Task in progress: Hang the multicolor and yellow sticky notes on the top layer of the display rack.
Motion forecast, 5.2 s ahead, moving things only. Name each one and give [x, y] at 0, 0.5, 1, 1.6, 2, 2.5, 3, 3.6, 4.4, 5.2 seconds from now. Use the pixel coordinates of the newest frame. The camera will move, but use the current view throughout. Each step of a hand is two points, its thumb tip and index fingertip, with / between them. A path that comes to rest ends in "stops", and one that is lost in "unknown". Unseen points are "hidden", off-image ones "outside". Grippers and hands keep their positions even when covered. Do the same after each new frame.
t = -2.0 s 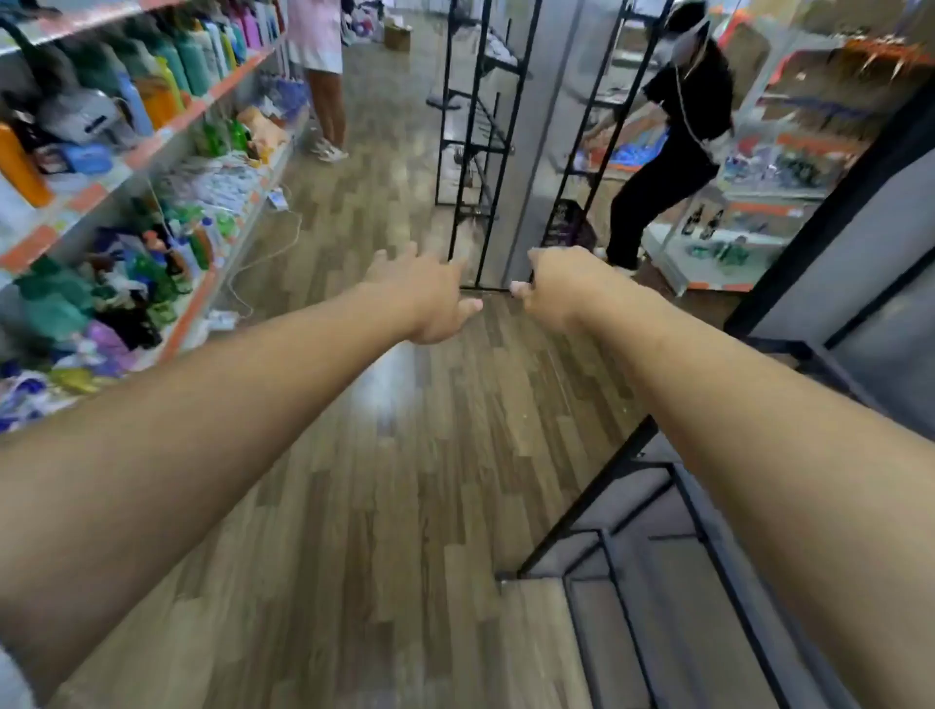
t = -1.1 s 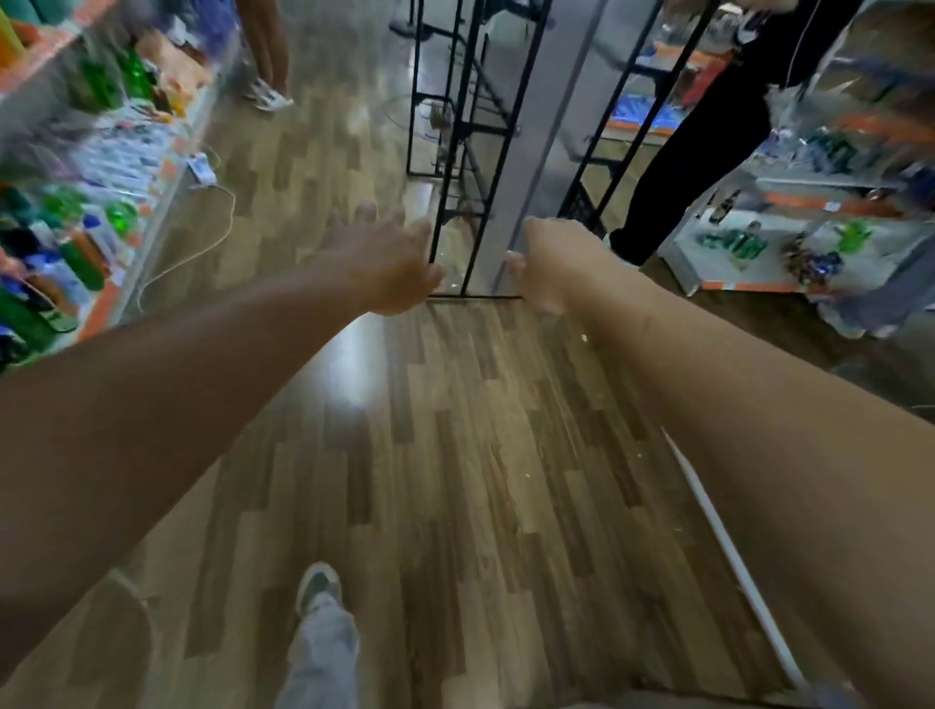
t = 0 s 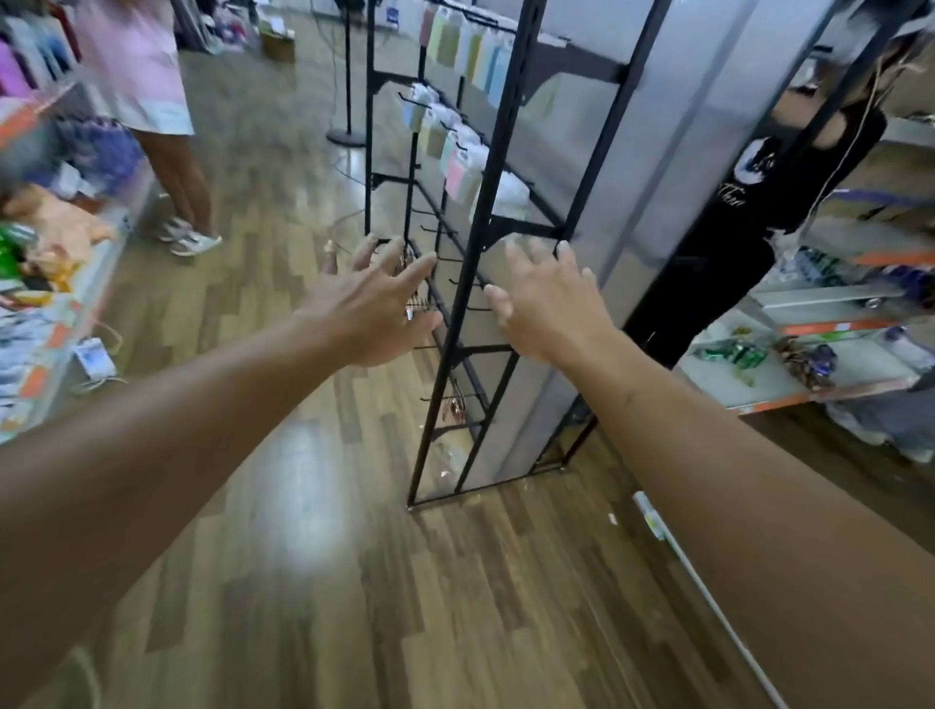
multicolor sticky note pack (yellow, green, blue, pink): hidden [419, 17] [419, 17] [419, 17] [419, 17] [419, 17] [419, 17] [410, 12] [367, 1] [368, 100]
yellow sticky note pack: hidden [438, 31] [438, 31] [438, 31] [438, 31] [438, 31] [438, 31] [434, 26] outside [341, 109]
left hand: [441, 308]/[434, 244] [373, 171]/[378, 135] [400, 121]/[408, 95] [438, 96]/[455, 74] [392, 69]/[407, 48] [397, 51]/[404, 33] [415, 22]/[417, 19] [406, 22]/[410, 17] [361, 6]/[369, 0] [365, 104]/[370, 100]
right hand: [491, 285]/[513, 239] [395, 156]/[422, 141] [424, 117]/[454, 101] [443, 86]/[475, 68] [408, 64]/[434, 53] [397, 35]/[417, 25] [415, 30]/[427, 26] [430, 33]/[434, 33] outside [336, 108]/[347, 96]

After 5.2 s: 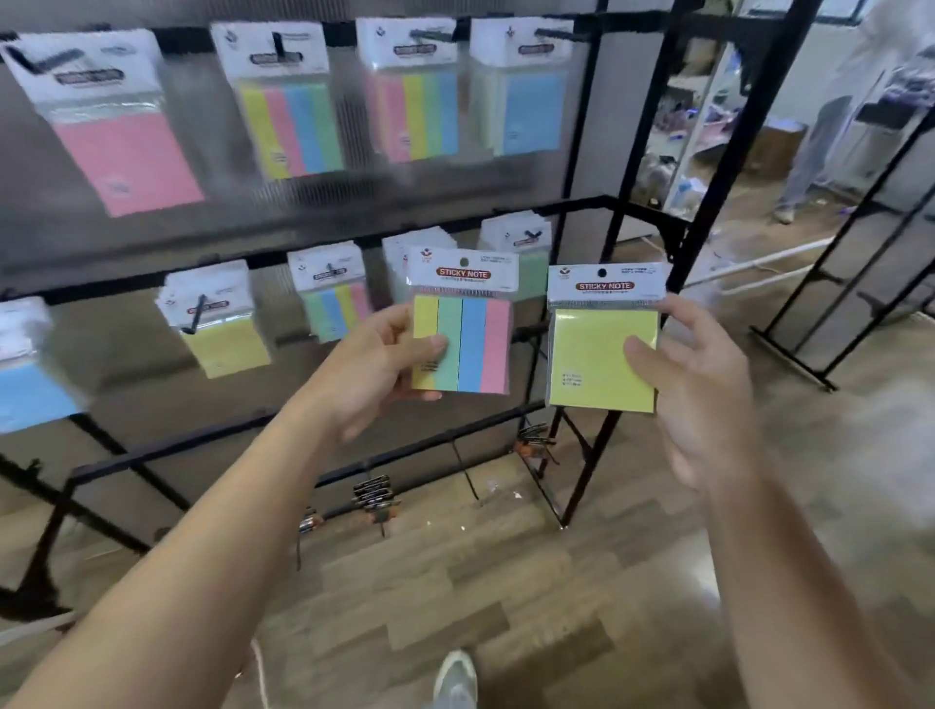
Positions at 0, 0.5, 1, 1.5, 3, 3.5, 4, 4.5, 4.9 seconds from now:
multicolor sticky note pack (yellow, green, blue, pink): [462, 322] [676, 249] [879, 210] outside outside outside outside outside outside
yellow sticky note pack: [603, 339] [785, 268] outside outside outside outside outside outside outside
left hand: [444, 340]/[457, 320] [657, 263]/[673, 250] [860, 219]/[869, 211] outside outside outside outside outside outside
right hand: [626, 341]/[643, 296] [803, 275]/[825, 244] outside outside outside outside outside outside outside

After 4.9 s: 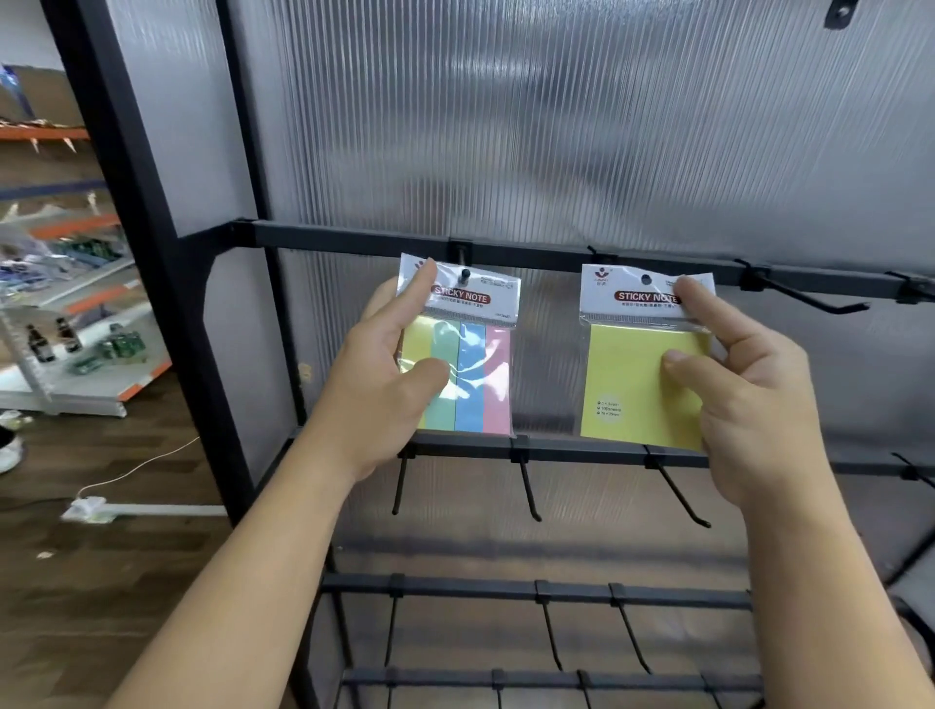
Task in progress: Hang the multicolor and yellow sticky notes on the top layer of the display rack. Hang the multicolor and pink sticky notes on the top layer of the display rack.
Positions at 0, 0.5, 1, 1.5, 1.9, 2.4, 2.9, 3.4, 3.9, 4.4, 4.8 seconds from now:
multicolor sticky note pack (yellow, green, blue, pink): [460, 348] [462, 343] [464, 338] [467, 323] [464, 314] [421, 323] hidden hidden hidden hidden hidden
yellow sticky note pack: [646, 358] [640, 354] [637, 363] [601, 326] [601, 323] hidden hidden hidden hidden hidden hidden
left hand: [449, 362]/[438, 256] [445, 357]/[435, 268] [450, 351]/[438, 266] [443, 323]/[434, 250] [448, 325]/[448, 258] outside outside outside outside unknown
right hand: [664, 351]/[683, 273] [662, 345]/[681, 271] [661, 352]/[673, 286] [618, 320]/[637, 260] [595, 347]/[632, 299] [258, 441]/[264, 399] outside outside outside outside unknown

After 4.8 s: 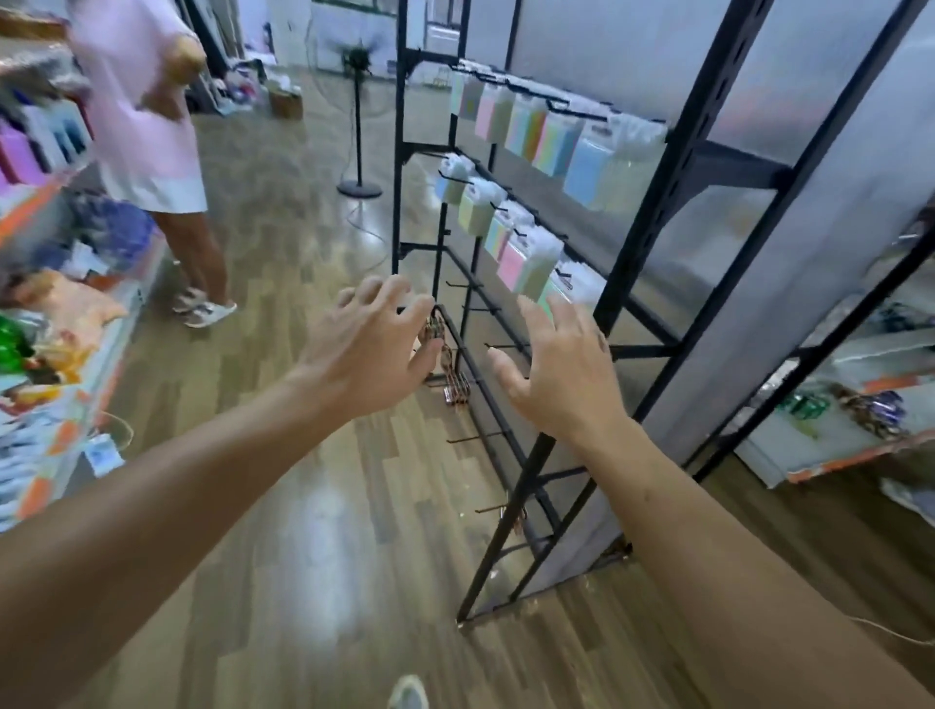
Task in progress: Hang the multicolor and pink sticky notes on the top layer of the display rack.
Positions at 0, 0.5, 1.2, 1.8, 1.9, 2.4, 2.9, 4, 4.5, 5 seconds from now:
multicolor sticky note pack (blue, yellow, green, pink): [459, 91] [459, 91] [459, 91] [459, 91] [459, 91] [458, 89] [421, 78] [441, 147] [455, 254] [536, 424]
pink sticky note pack: [486, 105] [486, 105] [486, 105] [486, 105] [486, 105] [475, 102] [442, 85] [427, 140] [412, 256] [452, 447]
left hand: [434, 344]/[413, 323] [397, 218]/[401, 183] [409, 139]/[425, 121] [456, 114]/[450, 84] [458, 112]/[454, 85] [450, 89]/[453, 92] [415, 82]/[420, 76] [433, 149]/[433, 147] [448, 250]/[448, 252] [521, 412]/[520, 425]
right hand: [496, 349]/[524, 301] [431, 208]/[461, 201] [436, 145]/[462, 135] [468, 116]/[495, 100] [473, 120]/[498, 105] [469, 117]/[479, 104] [443, 90]/[442, 85] [430, 152]/[429, 136] [412, 272]/[420, 256] [445, 487]/[450, 454]

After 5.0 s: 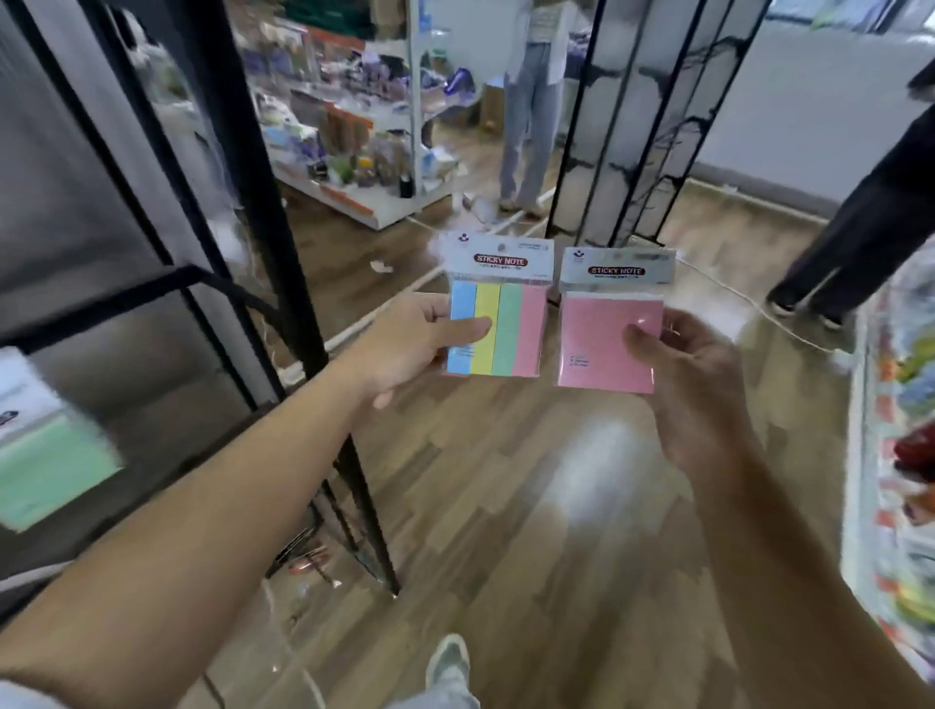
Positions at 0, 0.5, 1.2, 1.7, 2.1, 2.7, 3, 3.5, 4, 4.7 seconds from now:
multicolor sticky note pack (blue, yellow, green, pink): [497, 307] [646, 206] [734, 118] [746, 58] [748, 28] outside outside outside outside outside
pink sticky note pack: [612, 322] [738, 217] [815, 117] [808, 56] [804, 31] [773, 1] outside outside outside outside
left hand: [485, 327]/[502, 323] [636, 214]/[640, 215] [728, 124]/[733, 120] [742, 62]/[745, 59] [745, 35]/[750, 25] [739, 3]/outside outside outside outside outside
right hand: [620, 335]/[623, 316] [744, 226]/[752, 210] [821, 119]/[824, 111] [813, 56]/[815, 53] [806, 33]/[810, 29] outside outside outside outside outside

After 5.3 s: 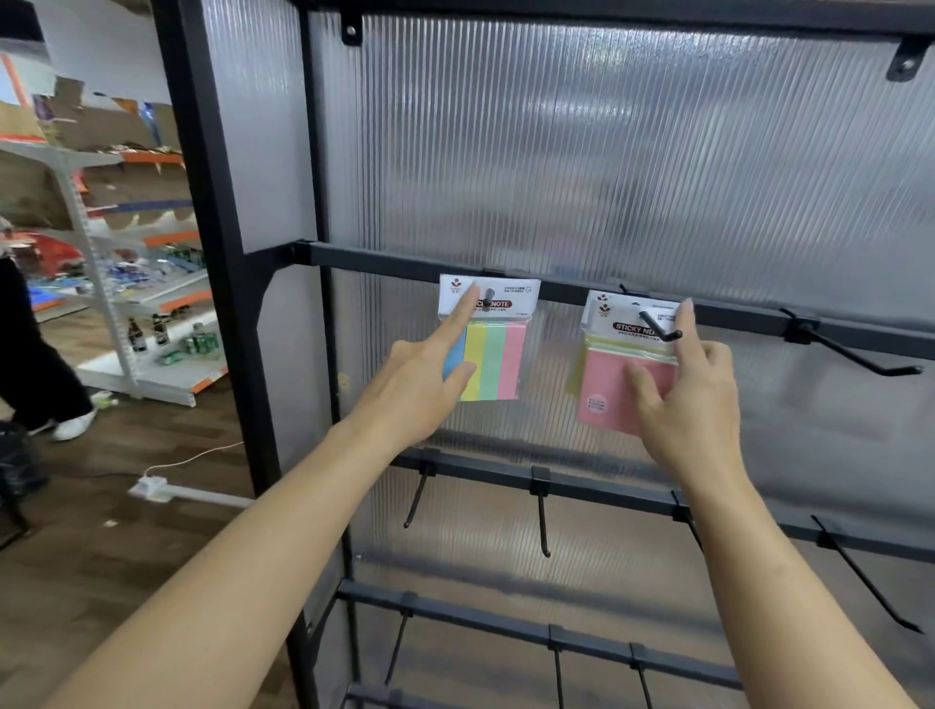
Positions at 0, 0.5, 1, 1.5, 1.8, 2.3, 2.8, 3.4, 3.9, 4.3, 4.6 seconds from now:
left hand: [474, 356]/[469, 275] [425, 420]/[420, 351] outside outside outside outside outside outside outside outside outside
right hand: [633, 361]/[688, 294] [522, 423]/[519, 384] [32, 546]/[38, 480] outside outside outside outside outside outside outside outside

